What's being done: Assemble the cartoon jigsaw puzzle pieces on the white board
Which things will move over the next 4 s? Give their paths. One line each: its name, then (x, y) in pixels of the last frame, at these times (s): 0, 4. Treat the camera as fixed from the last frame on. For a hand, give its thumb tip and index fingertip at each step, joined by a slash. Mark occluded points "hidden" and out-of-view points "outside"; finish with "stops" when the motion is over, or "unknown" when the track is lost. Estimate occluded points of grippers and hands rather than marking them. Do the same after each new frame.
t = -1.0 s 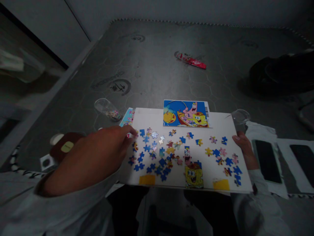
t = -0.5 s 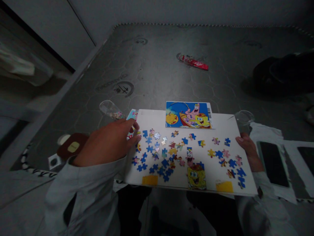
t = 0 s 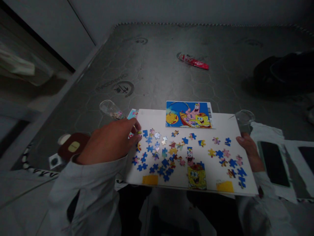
left hand: (137, 137)/(137, 133) (176, 145)/(164, 162)

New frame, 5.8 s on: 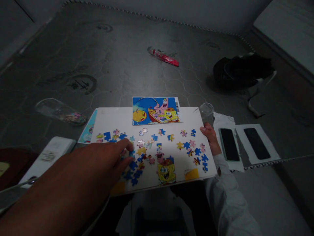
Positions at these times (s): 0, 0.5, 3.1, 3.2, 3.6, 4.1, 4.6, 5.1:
left hand: (124, 156)/(126, 150) (124, 158)/(127, 151) (151, 161)/(149, 157) (148, 160)/(144, 159) (134, 162)/(139, 155) (123, 162)/(131, 157) (121, 163)/(128, 157) (143, 160)/(143, 158)

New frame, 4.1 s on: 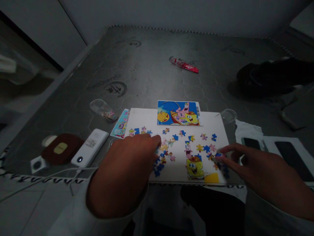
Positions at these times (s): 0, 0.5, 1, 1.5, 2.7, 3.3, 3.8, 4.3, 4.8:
pink jigsaw piece: (172, 157) (172, 157) (172, 157) (172, 157) hidden (185, 157) (185, 158) (188, 156) (187, 153)
left hand: (150, 153)/(156, 151) (149, 153)/(154, 150) (166, 155)/(166, 153) (170, 154)/(170, 156) (175, 153)/(178, 153) (182, 153)/(178, 159) (180, 153)/(176, 159) (184, 155)/(175, 159) (179, 149)/(178, 152)
right hand: (216, 158)/(221, 156) (214, 167)/(221, 164) (210, 164)/(219, 164) (209, 166)/(218, 165) (196, 159)/(191, 151) (197, 159)/(189, 152) (196, 159)/(188, 152) stops

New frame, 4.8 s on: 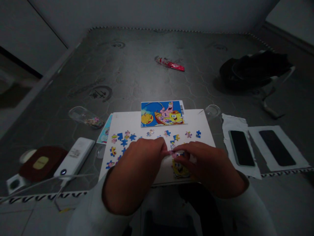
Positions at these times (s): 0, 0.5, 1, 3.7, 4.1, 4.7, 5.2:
pink jigsaw piece: (171, 153) (177, 152) (161, 163) hidden (162, 164) stops
left hand: (163, 150)/(163, 153) (173, 148)/(173, 152) (156, 158)/(159, 162) (161, 170)/(164, 176) (145, 144)/(145, 143) (124, 138)/(132, 137) (117, 142)/(124, 138)
right hand: (179, 157)/(175, 151) (180, 153)/(179, 153) (193, 143)/(192, 145) (180, 155)/(183, 156) (185, 151)/(186, 151) (187, 151)/(188, 151) (180, 154)/(181, 154)

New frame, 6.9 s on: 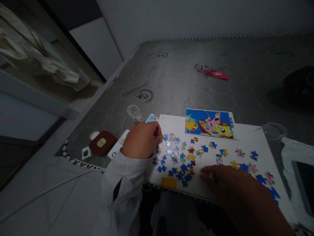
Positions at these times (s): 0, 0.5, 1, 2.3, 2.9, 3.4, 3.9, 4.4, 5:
yellow and pink jigsaw piece: (160, 137) (209, 165) (228, 168) (220, 168) (218, 161) (216, 160) (220, 170) (221, 171) (220, 177)
left hand: (161, 138)/(160, 136) (200, 159)/(209, 155) (228, 160)/(229, 155) (217, 167)/(217, 170) (218, 161)/(215, 156) (213, 159)/(212, 158) (218, 162)/(222, 168) (218, 163)/(225, 168) (213, 174)/(215, 180)
right hand: (207, 175)/(204, 175) (223, 171)/(217, 169) (238, 171)/(232, 171) (226, 178)/(222, 181) (236, 172)/(235, 178) (232, 171)/(233, 177) (230, 171)/(228, 173) (229, 175)/(224, 179) (229, 183)/(226, 184)

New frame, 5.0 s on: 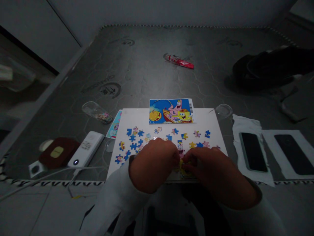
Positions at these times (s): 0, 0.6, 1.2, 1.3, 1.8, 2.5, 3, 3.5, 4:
left hand: (174, 158)/(177, 163) (174, 155)/(175, 161) (176, 167)/(173, 161) (176, 167)/(172, 161) (174, 159)/(173, 160) (172, 159)/(176, 160) (169, 155)/(176, 159) (172, 161)/(176, 161) (174, 160)/(176, 164)

